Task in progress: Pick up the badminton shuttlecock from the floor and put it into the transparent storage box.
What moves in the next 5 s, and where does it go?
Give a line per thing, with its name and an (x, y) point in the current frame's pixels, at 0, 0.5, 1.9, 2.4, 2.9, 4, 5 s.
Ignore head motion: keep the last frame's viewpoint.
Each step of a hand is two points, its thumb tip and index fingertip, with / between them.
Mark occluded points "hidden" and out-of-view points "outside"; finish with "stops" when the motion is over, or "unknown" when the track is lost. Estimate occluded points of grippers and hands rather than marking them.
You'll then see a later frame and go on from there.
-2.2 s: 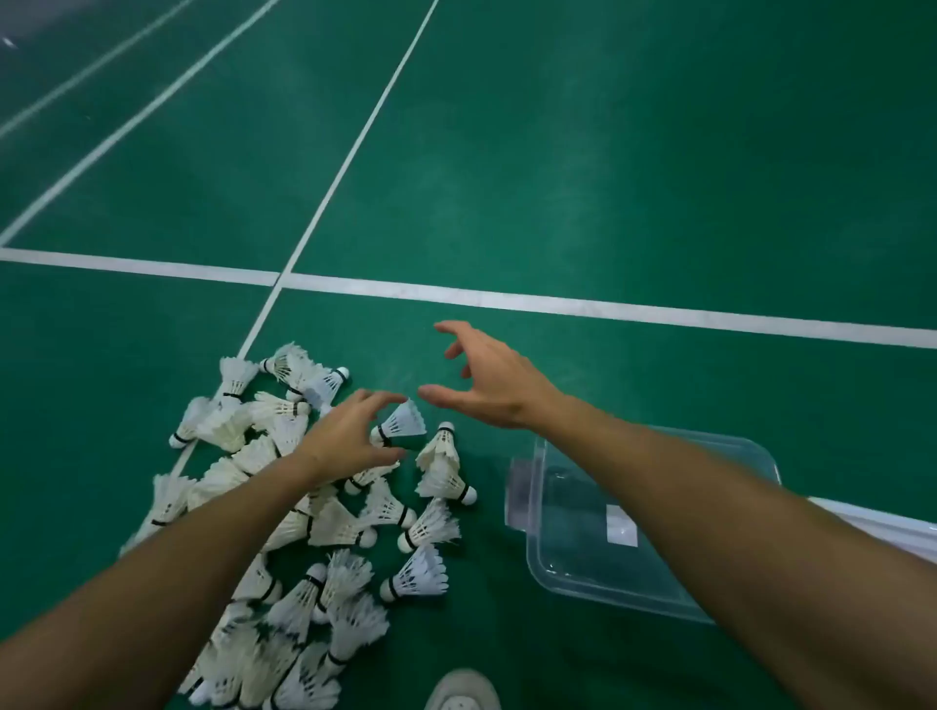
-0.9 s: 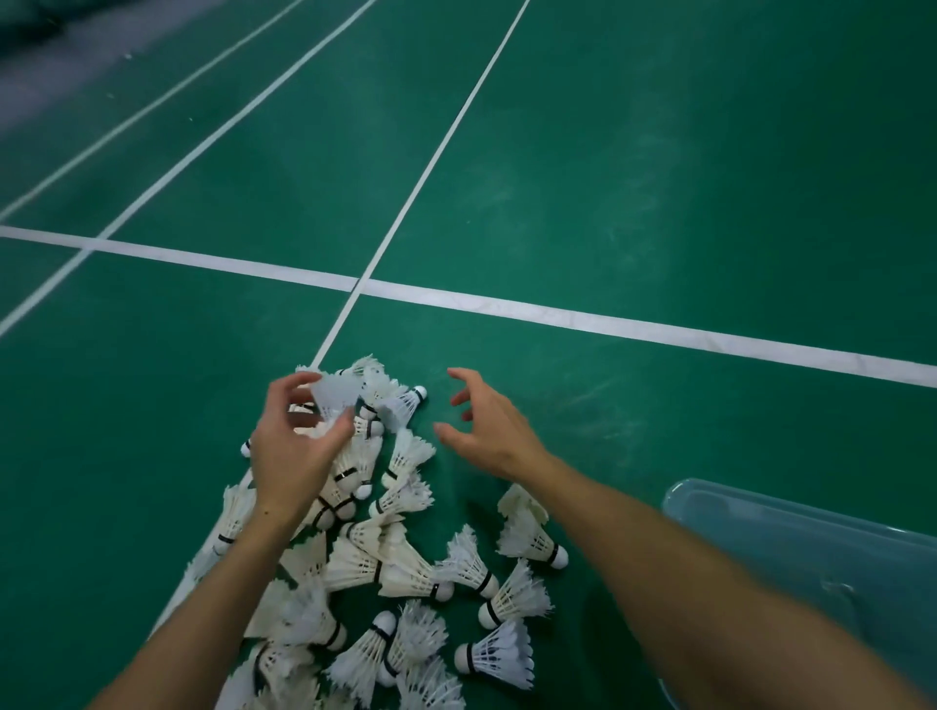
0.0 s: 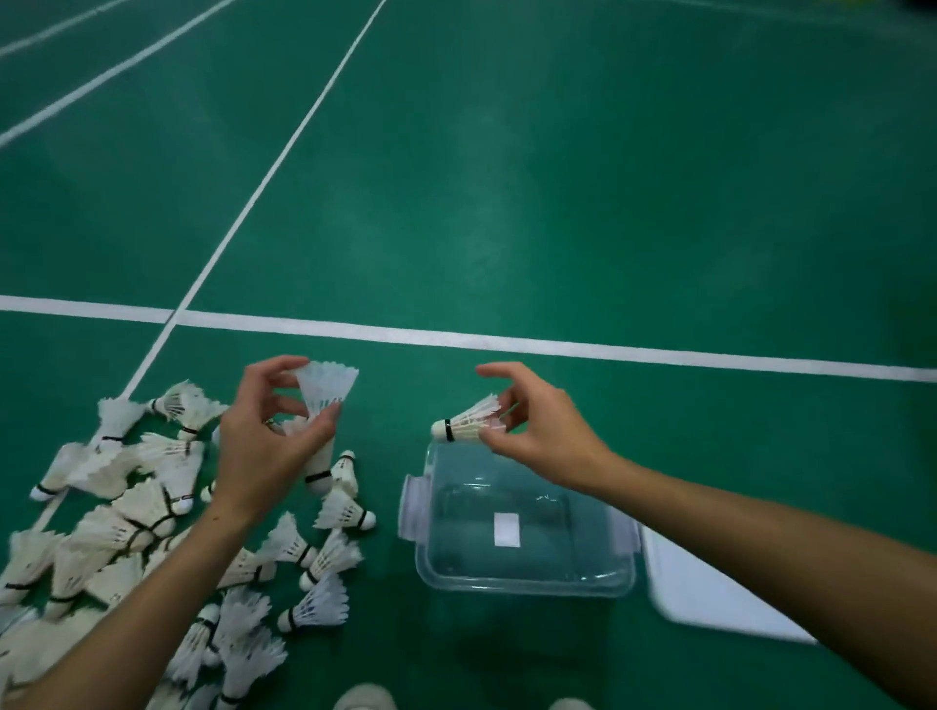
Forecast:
white feather shuttlecock: (468, 422) (478, 561) (480, 551) (480, 551) (480, 551) (478, 574) (465, 564)
white plastic shuttlecock: (324, 389) (403, 416) (531, 527) (487, 555) (508, 546) (494, 567) (490, 561)
white feather shuttlecock: (316, 454) (377, 476) (456, 459) (467, 463) (508, 483) (512, 562) (512, 562)
left hand: (338, 411)/(304, 364) (403, 441)/(387, 389) (475, 487)/(472, 423) (475, 492)/(478, 422) (527, 507)/(526, 462) (480, 564)/(508, 503) (293, 465)/(283, 416)
right hand: (489, 433)/(480, 375) (491, 562)/(482, 505) (539, 526)/(534, 484) (489, 562)/(490, 509) (521, 495)/(530, 452) (529, 577)/(525, 520) (390, 453)/(398, 405)

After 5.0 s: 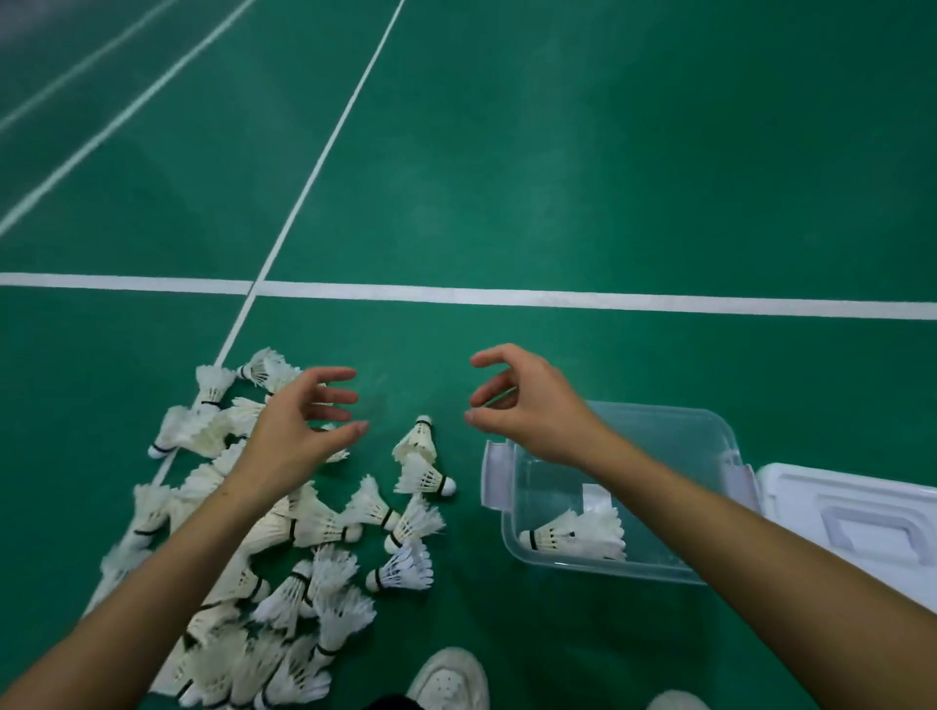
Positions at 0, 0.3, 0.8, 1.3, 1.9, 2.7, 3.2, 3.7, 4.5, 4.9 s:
white feather shuttlecock: (423, 477) (423, 477) (423, 477) (411, 473) (427, 411) (558, 486) (553, 484) (565, 477) (599, 460) (599, 460)
white feather shuttlecock: (369, 505) (369, 505) (369, 505) (369, 505) (374, 440) (534, 422) (539, 426) (587, 464) (624, 454) (584, 469)
white feather shuttlecock: (322, 521) (322, 521) (322, 521) (349, 533) (342, 484) (500, 461) (499, 460) (536, 458) (505, 427) (513, 442)
left hand: (367, 429)/(354, 379) (304, 475)/(293, 425) (337, 511)/(331, 464) (376, 508)/(366, 473) (358, 458)/(351, 404) (509, 444)/(504, 388) (514, 445)/(507, 413) (561, 456)/(577, 390) (513, 429)/(527, 365) (510, 436)/(535, 383)
right hand: (466, 417)/(472, 365) (381, 438)/(384, 388) (398, 478)/(375, 432) (422, 463)/(373, 429) (447, 410)/(435, 376) (575, 480)/(579, 447) (567, 475)/(574, 451) (606, 452)/(599, 395) (638, 466)/(641, 436) (596, 473)/(599, 448)

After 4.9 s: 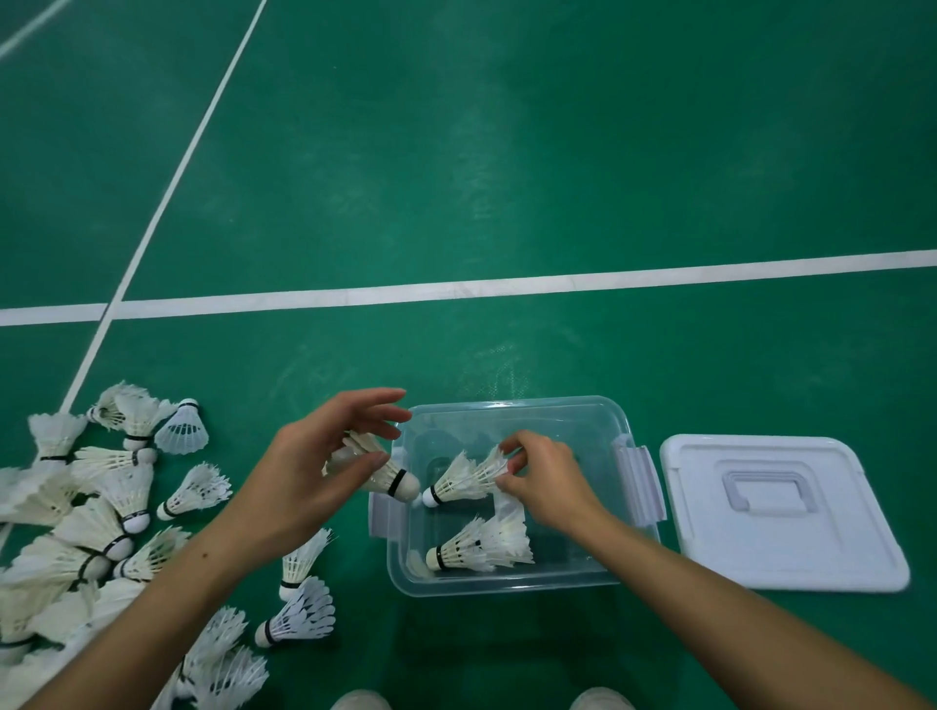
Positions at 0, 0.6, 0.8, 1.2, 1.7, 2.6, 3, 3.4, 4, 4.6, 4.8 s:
white feather shuttlecock: (451, 482) (451, 482) (451, 482) (451, 482) (473, 475) (454, 489) stops
white feather shuttlecock: (381, 468) (457, 490) (466, 483) (527, 445) (529, 461) (507, 478) stops
white feather shuttlecock: (304, 456) (304, 456) (304, 456) (304, 456) (304, 456) (304, 456) (304, 456) (304, 456) (299, 461) (319, 426) (458, 411)
white feather shuttlecock: (195, 492) (195, 492) (195, 492) (195, 492) (195, 492) (195, 492) (195, 492) (195, 492) (199, 489) (221, 461) (325, 445)
white feather shuttlecock: (152, 555) (152, 555) (152, 555) (152, 555) (152, 555) (152, 555) (152, 555) (152, 555) (183, 534) (206, 541) (301, 517)
left hand: (381, 461)/(399, 398) (463, 487)/(477, 356) (476, 477)/(485, 350) (495, 461)/(484, 372) (492, 505)/(477, 427) (429, 448)/(412, 398) (226, 495)/(191, 425) (178, 549)/(147, 474) (214, 542)/(195, 457) (237, 492)/(215, 447) (338, 486)/(326, 429)
right hand: (501, 475)/(504, 448) (482, 474)/(472, 421) (472, 480)/(462, 407) (536, 457)/(537, 447) (527, 464)/(535, 463) (513, 440)/(524, 412) (307, 449)/(327, 399) (240, 480)/(247, 433) (311, 457)/(285, 409) (343, 414)/(335, 361) (482, 412)/(485, 363)

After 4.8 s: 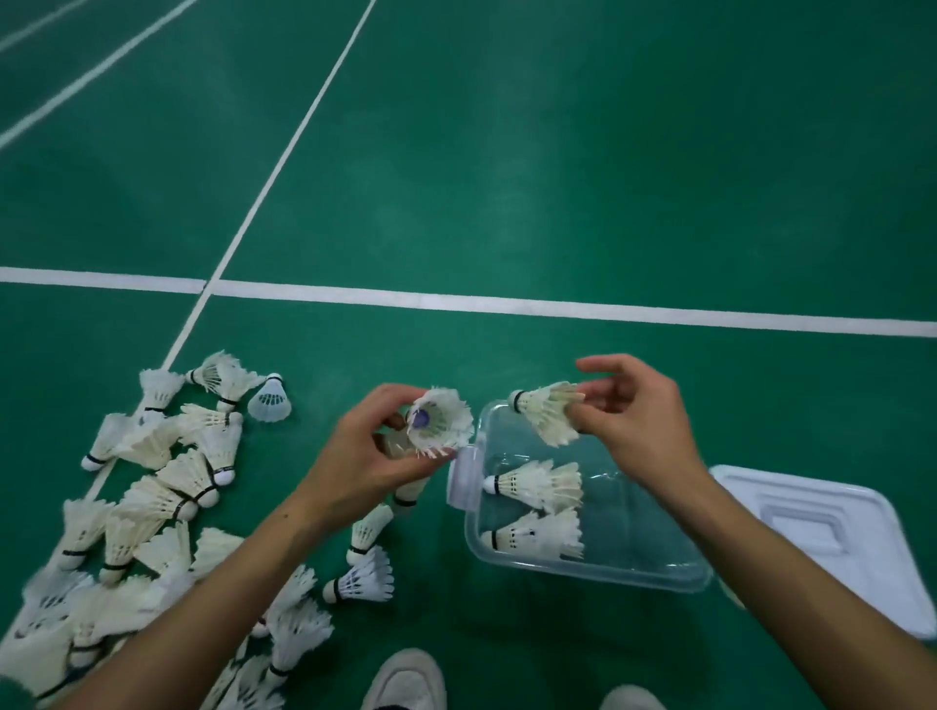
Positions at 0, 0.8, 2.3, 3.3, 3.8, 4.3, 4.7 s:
white feather shuttlecock: (546, 410) (611, 426) (583, 490) (583, 485) (589, 492) (579, 472) (583, 479)
white feather shuttlecock: (436, 422) (583, 448) (567, 465) (634, 458) (640, 473) (603, 470) (600, 471)
white feather shuttlecock: (410, 480) (546, 509) (542, 527) hidden hidden hidden hidden
left hand: (450, 456)/(441, 408) (590, 482)/(592, 441) (582, 493)/(574, 465) (585, 489)/(586, 429) (594, 493)/(587, 464) (591, 485)/(582, 447) (597, 501)/(594, 438)
right hand: (569, 413)/(577, 371) (626, 454)/(618, 440) (589, 491)/(591, 489) (645, 467)/(655, 449) (656, 475)/(665, 458) (606, 480)/(616, 461) (602, 482)/(614, 461)

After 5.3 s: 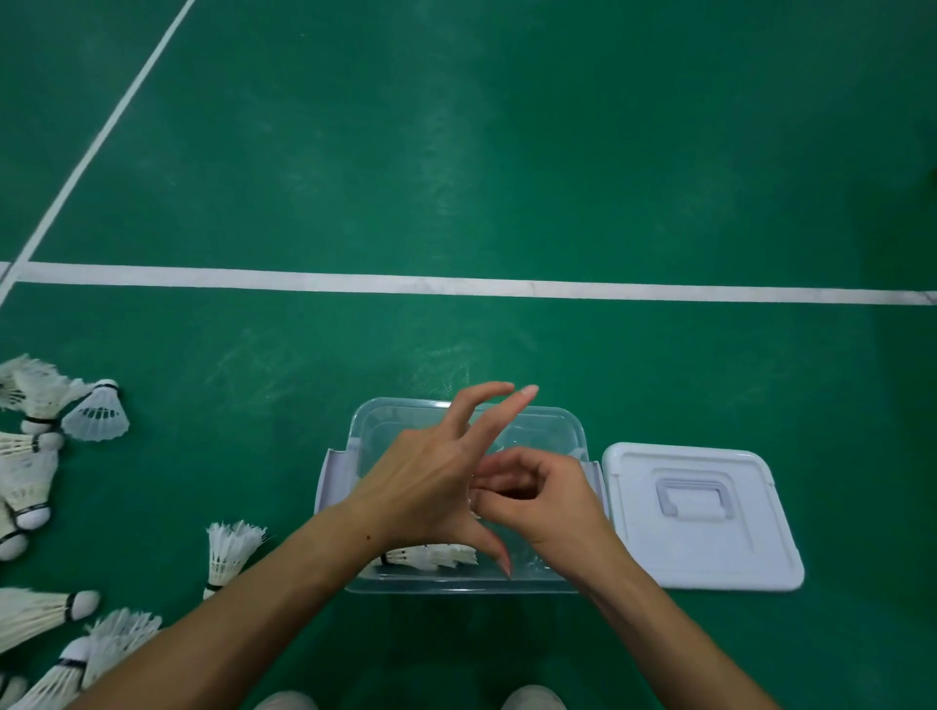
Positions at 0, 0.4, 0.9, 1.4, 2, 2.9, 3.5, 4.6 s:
white feather shuttlecock: hidden (377, 491) hidden hidden (383, 491) (385, 488) hidden (398, 489)
white feather shuttlecock: hidden hidden hidden (488, 472) (490, 472) (493, 472) (504, 486) (504, 486)
white feather shuttlecock: hidden hidden (484, 483) (536, 466) (544, 464) (516, 471) (529, 485) (529, 485)
left hand: (515, 573)/(528, 386) (529, 595)/(535, 399) (503, 520)/(495, 454) (504, 488)/(493, 421) (499, 484)/(491, 450) (501, 476)/(496, 448) (499, 446)/(476, 403) outside/(115, 599)
right hand: (475, 501)/(478, 477) (485, 502)/(469, 482) (511, 486)/(511, 474) (550, 485)/(565, 442) (552, 481)/(566, 437) (545, 457)/(549, 412) (543, 437)/(549, 404) (182, 548)/(173, 494)

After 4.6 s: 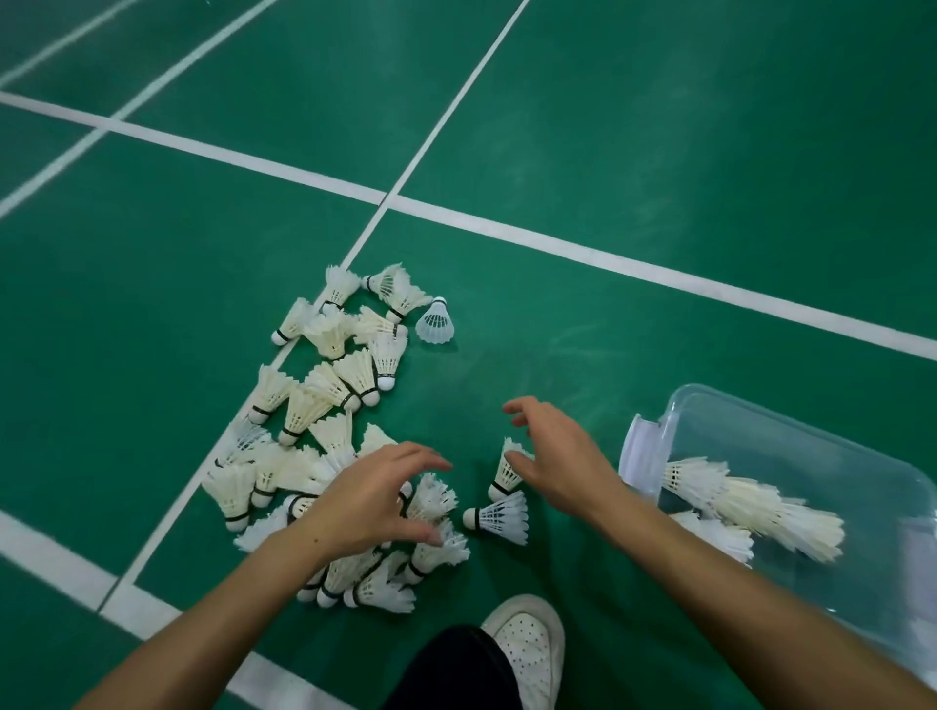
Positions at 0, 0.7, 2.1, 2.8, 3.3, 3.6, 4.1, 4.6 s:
white feather shuttlecock: (508, 468) (505, 463) (686, 498) stops
white feather shuttlecock: (436, 550) (432, 526) (730, 434) (774, 452) (805, 487) (833, 495) (738, 495) (742, 493)
white feather shuttlecock: (429, 501) (427, 492) (667, 381) (720, 403) (728, 438) (702, 411) (700, 414) (731, 437)
left hand: (450, 541)/(455, 464) (438, 534)/(426, 515) (695, 450)/(681, 432) (750, 463)/(721, 442) (725, 465)/(775, 440) (694, 424)/(759, 387) (691, 429)/(742, 396) (735, 459)/(754, 445)
right hand: (508, 447)/(508, 403) (518, 461)/(506, 402) (697, 502)/(699, 452) (798, 497)/(827, 418) (793, 506)/(804, 502) (810, 505)/(821, 500) (722, 487)/(717, 499) (737, 508)/(743, 476)

